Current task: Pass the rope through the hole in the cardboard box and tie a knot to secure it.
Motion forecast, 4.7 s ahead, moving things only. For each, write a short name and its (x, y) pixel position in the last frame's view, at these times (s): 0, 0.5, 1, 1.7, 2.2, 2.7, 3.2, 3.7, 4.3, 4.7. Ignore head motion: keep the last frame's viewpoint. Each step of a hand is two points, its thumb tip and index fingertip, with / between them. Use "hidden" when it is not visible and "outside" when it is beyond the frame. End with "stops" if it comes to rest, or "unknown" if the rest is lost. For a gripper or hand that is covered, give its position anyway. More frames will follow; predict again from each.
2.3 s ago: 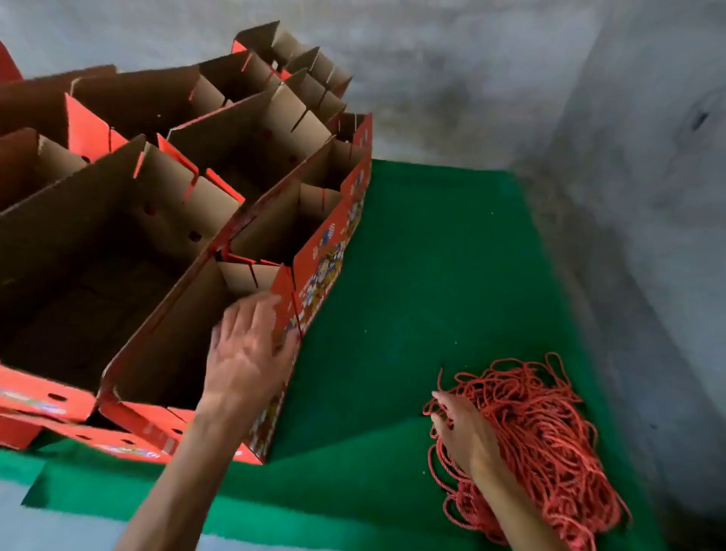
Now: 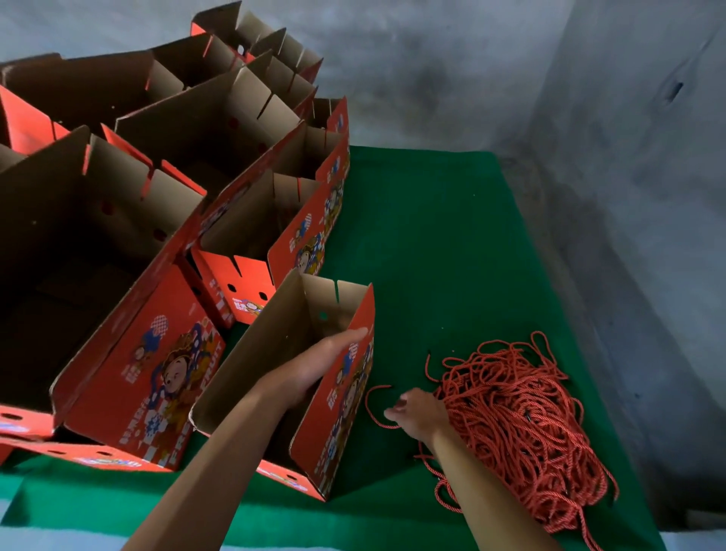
small red cardboard box: hidden hidden (292, 378) (304, 380) (298, 376) (294, 373) (300, 374) (298, 377) (309, 372) (314, 373)
short red rope: (374, 415) (376, 420) (379, 406) (390, 407) (387, 409) (371, 360) (405, 399) (397, 390) (380, 367) (380, 370)
right hand: (388, 408)/(405, 419) (394, 385)/(395, 389) (366, 373)/(369, 374) (368, 358)/(372, 361) (368, 362)/(368, 366) (363, 361)/(361, 361) (421, 458)/(414, 450) (400, 434)/(400, 439) (366, 405)/(361, 405) (372, 405)/(361, 414)

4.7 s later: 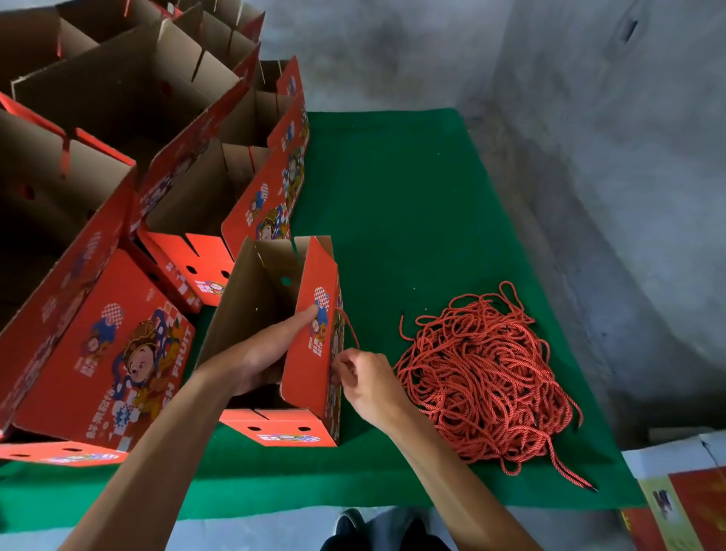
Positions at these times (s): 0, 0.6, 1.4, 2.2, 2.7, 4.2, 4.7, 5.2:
small red cardboard box: (278, 341) (275, 339) (273, 340) (285, 327) (247, 349) (238, 345) (242, 347) (246, 349)
short red rope: (353, 334) (345, 338) (236, 316) stops
short red rope: hidden hidden hidden (391, 333) (373, 331) (383, 345) (386, 348) (340, 318)
left hand: (317, 305)/(326, 330) (333, 361)/(328, 348) (199, 299)/(248, 288) (294, 314)/(286, 304) (309, 320)/(303, 310) (295, 270)/(310, 298) unknown
right hand: (345, 368)/(335, 377) (331, 352)/(331, 369) (368, 316)/(378, 326) (416, 327)/(413, 320) (388, 349)/(390, 347) (312, 306)/(311, 324) (314, 312)/(316, 331) (350, 320)/(355, 342)

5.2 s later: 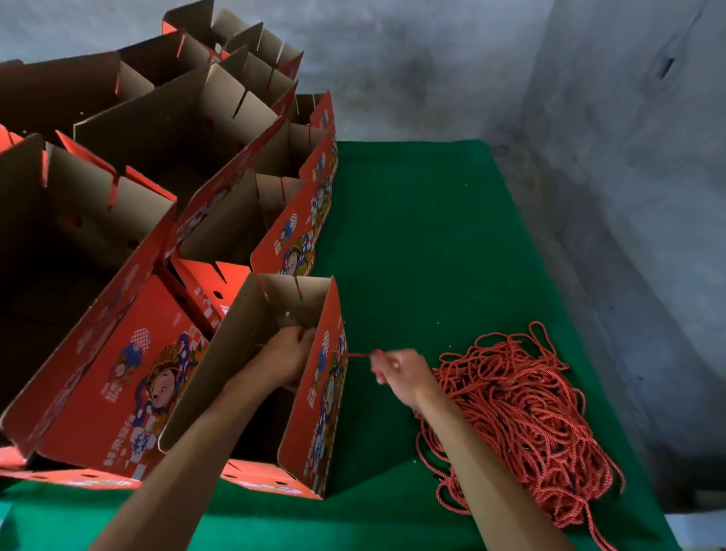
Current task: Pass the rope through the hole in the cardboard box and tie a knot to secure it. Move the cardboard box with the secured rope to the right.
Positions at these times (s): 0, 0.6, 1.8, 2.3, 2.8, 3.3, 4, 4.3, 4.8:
small red cardboard box: (267, 384) (265, 385) (258, 386) (267, 382) (262, 385) (263, 387) (391, 315) (431, 269) (490, 232)
short red rope: (363, 356) (381, 388) (331, 436) (332, 411) (337, 403) stops
left hand: (317, 328)/(320, 341) (331, 380)/(323, 382) (303, 354)/(308, 377) (319, 395)/(315, 400) (289, 383)/(309, 375) (279, 451)/(287, 436) (413, 334)/(422, 330) (445, 300)/(456, 302) (397, 268)/(394, 241)
right hand: (373, 357)/(377, 381) (399, 407)/(401, 410) (315, 412)/(312, 412) (323, 411)/(322, 422) (404, 396)/(398, 376) (403, 400)/(407, 395) (441, 352)/(436, 356) (455, 327)/(449, 331) (473, 299)/(478, 272)

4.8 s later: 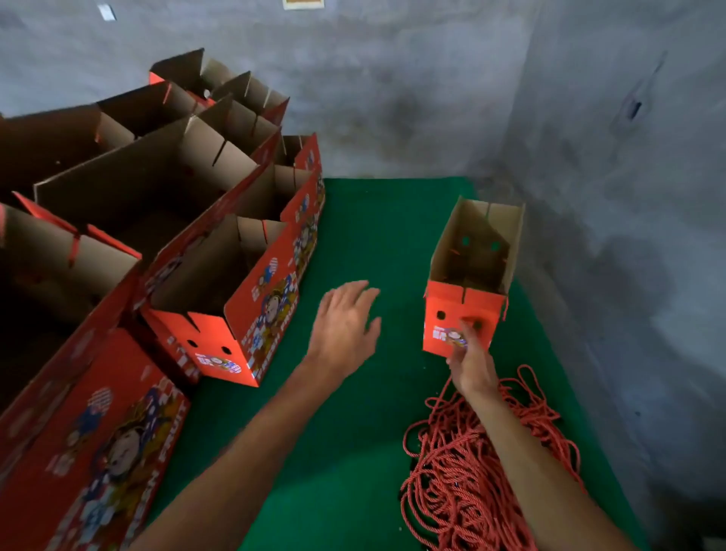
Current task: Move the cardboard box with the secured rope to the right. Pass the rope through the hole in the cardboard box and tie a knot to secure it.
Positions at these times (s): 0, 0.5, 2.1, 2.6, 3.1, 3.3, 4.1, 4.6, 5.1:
small red cardboard box: (227, 295) (229, 296) hidden (281, 460) (275, 452) (268, 459) (257, 442) (245, 443) (234, 445)
short red rope: hidden (423, 373) (361, 404) (359, 408) (373, 419) (378, 416) (373, 451) (354, 443) (307, 438)
left hand: (376, 320)/(372, 290) (250, 312)/(240, 309) unknown
right hand: (457, 347)/(462, 317) (424, 328)/(424, 334) (351, 406)/(348, 416) (360, 399)/(352, 413) (385, 437)/(388, 455) (392, 415)/(399, 444) (388, 435)/(407, 412) (335, 506)/(333, 498) (305, 447)/(300, 446)

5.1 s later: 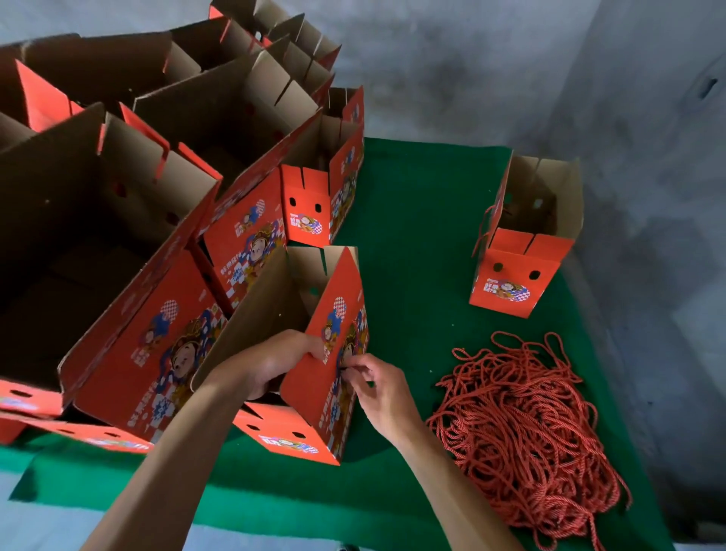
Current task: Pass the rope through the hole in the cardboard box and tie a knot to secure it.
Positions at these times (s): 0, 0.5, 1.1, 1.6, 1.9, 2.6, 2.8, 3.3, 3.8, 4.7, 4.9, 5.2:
small red cardboard box: (295, 352) (296, 351) (301, 349) (302, 351) (302, 351) (337, 314) (330, 348) (324, 360) (323, 361) (320, 360) (311, 360) (309, 359)
short red rope: (352, 361) (350, 372) (359, 374) (359, 374) (359, 374) hidden hidden hidden hidden hidden hidden hidden
short red rope: hidden hidden hidden hidden hidden (428, 351) (408, 363) (393, 360) (394, 362) (387, 355) (395, 370) (395, 353)
left hand: (328, 354)/(330, 354) (343, 324)/(341, 345) (344, 373)/(340, 374) (283, 318)/(310, 305) (245, 312)/(269, 303) (356, 308)/(345, 302) (370, 336)/(349, 330) (375, 337)/(378, 352) (397, 308)/(393, 330) (369, 337)/(374, 344) (360, 331)/(361, 339) (361, 307)/(353, 326)
right hand: (348, 369)/(343, 369) (348, 379)/(344, 381) (379, 363)/(379, 358) (441, 386)/(439, 398) (409, 351)/(411, 367) (439, 331)/(439, 343) (411, 345)/(420, 357) (397, 353)/(395, 350) (399, 345)/(395, 353) (384, 352)/(382, 362) (405, 392)/(411, 404) (377, 364)/(368, 371)

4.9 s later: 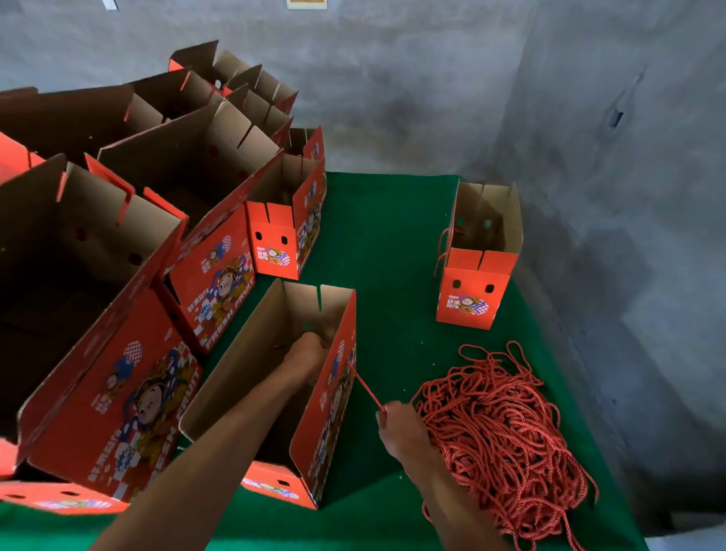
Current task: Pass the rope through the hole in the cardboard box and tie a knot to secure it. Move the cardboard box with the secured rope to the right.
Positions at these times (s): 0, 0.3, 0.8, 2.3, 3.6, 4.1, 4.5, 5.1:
small red cardboard box: (284, 389) (281, 388) (280, 386) (268, 381) (282, 368) (360, 308) (381, 296) (419, 323)
short red rope: (370, 392) (368, 374) (358, 418) (323, 408) (338, 351) (338, 351) hidden hidden
left hand: (331, 355)/(332, 363) (330, 331)/(324, 351) (333, 382)/(332, 379) (297, 357)/(306, 370) (324, 348)/(329, 348) (372, 348)/(362, 330) (373, 300)/(379, 304) (452, 268)/(451, 271)
right hand: (380, 412)/(387, 424) (349, 386)/(342, 394) (375, 412)/(380, 415) (319, 411)/(320, 419) (334, 390)/(331, 378) (398, 338)/(397, 348) (365, 370)/(369, 340) (384, 354)/(395, 317)

